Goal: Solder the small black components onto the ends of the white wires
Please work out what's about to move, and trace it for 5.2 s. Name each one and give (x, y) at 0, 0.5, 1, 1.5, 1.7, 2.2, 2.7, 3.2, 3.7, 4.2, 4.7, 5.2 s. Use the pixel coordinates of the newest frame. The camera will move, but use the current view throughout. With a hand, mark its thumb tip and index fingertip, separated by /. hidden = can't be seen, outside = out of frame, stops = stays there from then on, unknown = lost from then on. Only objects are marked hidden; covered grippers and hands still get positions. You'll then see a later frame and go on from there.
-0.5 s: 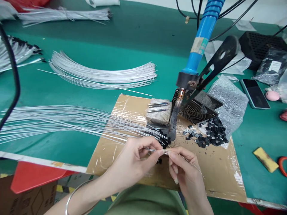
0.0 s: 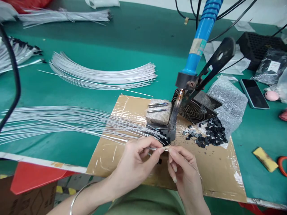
small black component: hidden hidden hidden hidden hidden hidden hidden hidden (186, 135) (177, 150) (171, 150) (170, 150)
thin solder wire: (193, 167) (192, 167) (192, 166) (191, 168) (191, 168) (194, 168) (196, 165) (192, 167) (201, 165) (202, 168) (199, 169) (197, 168)
left hand: (161, 146)/(163, 155) (160, 147)/(162, 156) (162, 146)/(164, 153) (162, 146)/(163, 154) (162, 146)/(163, 154) (162, 148)/(164, 155) (162, 146)/(164, 153) (161, 145)/(163, 152) (163, 146)/(165, 151) (163, 147)/(167, 152) (166, 148)/(167, 154) (167, 147)/(168, 155)
right hand: (170, 149)/(164, 153) (171, 147)/(165, 153) (175, 146)/(166, 147) (170, 148)/(166, 148) (169, 150)/(165, 149) (171, 150)/(167, 152) (171, 149)/(166, 152) (172, 148)/(165, 149) (188, 136)/(188, 139) (178, 148)/(177, 147) (174, 148)/(172, 147) (173, 147)/(170, 148)

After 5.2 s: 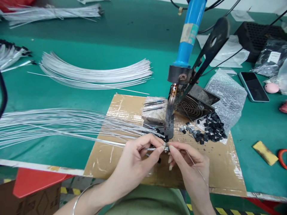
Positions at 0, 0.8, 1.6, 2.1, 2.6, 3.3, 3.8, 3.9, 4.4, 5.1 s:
small bunch of white wires: (96, 140) (98, 132) (97, 129) (97, 129) (96, 129) stops
small black component: (167, 149) (166, 139) (163, 130) (163, 130) (163, 129) (163, 130) stops
thin solder wire: (196, 166) (186, 157) (186, 157) (186, 157) (186, 157) (187, 161) (186, 163) (186, 164) (185, 164) (184, 164)
left hand: (164, 146)/(165, 154) (164, 138)/(163, 144) (161, 130)/(161, 136) (159, 129)/(162, 134) (159, 129)/(162, 134) (159, 130)/(162, 135) stops
right hand: (170, 145)/(167, 146) (184, 145)/(180, 151) (173, 140)/(175, 149) (173, 140)/(175, 149) (173, 139)/(175, 149) (173, 139)/(173, 148) (171, 140)/(172, 148) (170, 141)/(172, 148) (170, 142)/(170, 148) (170, 141)/(169, 146)

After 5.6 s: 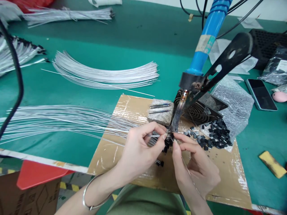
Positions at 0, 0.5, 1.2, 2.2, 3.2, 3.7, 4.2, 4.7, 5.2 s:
thin solder wire: (188, 170) (185, 170) (184, 166) (184, 166) (220, 164) (233, 164) (227, 162) (225, 162) (223, 161)
small bunch of white wires: hidden hidden hidden hidden hidden hidden (78, 89) (77, 89) (71, 86)
left hand: (166, 135)/(168, 140) (164, 135)/(168, 141) (163, 136)/(167, 142) (164, 135)/(167, 142) (154, 137)/(161, 138) (133, 87)/(135, 91) (125, 82)/(129, 85) (131, 85)/(132, 89) (123, 74)/(124, 79)
right hand: (174, 145)/(174, 150) (174, 143)/(174, 148) (176, 142)/(174, 147) (174, 142)/(173, 146) (218, 151)/(215, 153) (243, 156)/(225, 154) (233, 154)/(219, 154) (228, 155)/(219, 154) (225, 155)/(218, 155)

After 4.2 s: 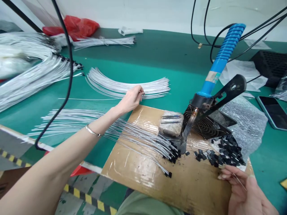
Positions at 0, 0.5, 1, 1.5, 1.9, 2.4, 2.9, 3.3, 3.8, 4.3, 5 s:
thin solder wire: (240, 182) (238, 182) (236, 181) (236, 183) (239, 188) (194, 185) (201, 184) (202, 186) (197, 192) (221, 206) (201, 187)
small bunch of white wires: (105, 99) (104, 98) (102, 96) (100, 99) (100, 99) (115, 129) (119, 131) (121, 132) (120, 137) (124, 139) (122, 140)
left hand: (141, 94)/(144, 96) (145, 97)/(146, 100) (141, 88)/(141, 91) (143, 96)/(141, 101) (142, 90)/(141, 94) (151, 146)/(143, 157) (145, 147)/(156, 152) (147, 152)/(160, 153) (172, 167)/(171, 174) (175, 160)/(170, 168) (173, 159)/(170, 168)
right hand: (246, 174)/(231, 173) (240, 173)/(231, 173) (238, 174)/(230, 174) (240, 176)/(229, 173) (249, 179)/(229, 175) (172, 164)/(169, 168) (177, 160)/(178, 175) (180, 160)/(181, 176) (182, 167)/(178, 181) (205, 169)/(190, 178) (180, 164)/(175, 162)

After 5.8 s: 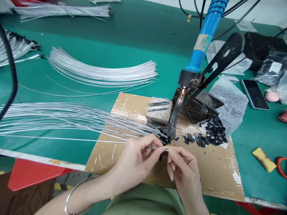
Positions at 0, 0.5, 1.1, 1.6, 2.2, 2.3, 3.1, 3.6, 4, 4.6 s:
thin solder wire: (191, 167) (191, 166) (191, 166) (190, 165) (193, 163) (193, 163) (196, 170) (202, 171) (203, 173) (196, 165)
small bunch of white wires: (102, 133) (102, 132) (101, 144) (100, 145) (100, 142) (100, 142) (101, 143) (102, 142) (101, 142) (104, 141)
small black component: hidden hidden hidden hidden hidden hidden hidden hidden (193, 137) (170, 146)
left hand: (163, 146)/(160, 156) (162, 146)/(162, 154) (165, 144)/(162, 151) (163, 144)/(164, 151) (162, 146)/(164, 154) (162, 146)/(164, 154) (162, 142)/(163, 149) (164, 142)/(165, 149) (163, 142)/(165, 149) (166, 144)/(166, 151)
right hand: (170, 149)/(164, 152) (171, 148)/(165, 152) (173, 146)/(165, 146) (170, 147)/(166, 146) (171, 149)/(167, 153) (171, 148)/(167, 153) (180, 147)/(171, 146) (187, 141)/(189, 140) (193, 140)/(191, 143) (174, 140)/(171, 145)

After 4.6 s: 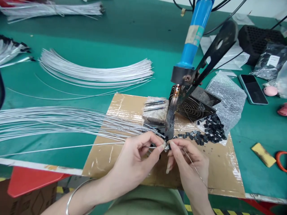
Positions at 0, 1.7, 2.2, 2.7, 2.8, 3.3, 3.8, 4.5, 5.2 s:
thin solder wire: (194, 165) (186, 160) (187, 163) (187, 163) hidden hidden hidden hidden hidden
small bunch of white wires: (97, 145) (96, 136) (95, 136) (95, 137) (95, 137) (96, 136) (95, 135) (94, 134) (92, 134)
small black component: (167, 146) (164, 132) stops
thin solder wire: hidden hidden hidden hidden (196, 166) (185, 161) (185, 161) (186, 161) (183, 162)
left hand: (163, 144)/(164, 152) (160, 132)/(160, 138) (159, 131)/(159, 135) (161, 133)/(160, 137) (161, 133)/(160, 137) (160, 131)/(161, 136) (159, 132)/(160, 136) stops
right hand: (171, 140)/(169, 145) (178, 145)/(176, 151) unknown

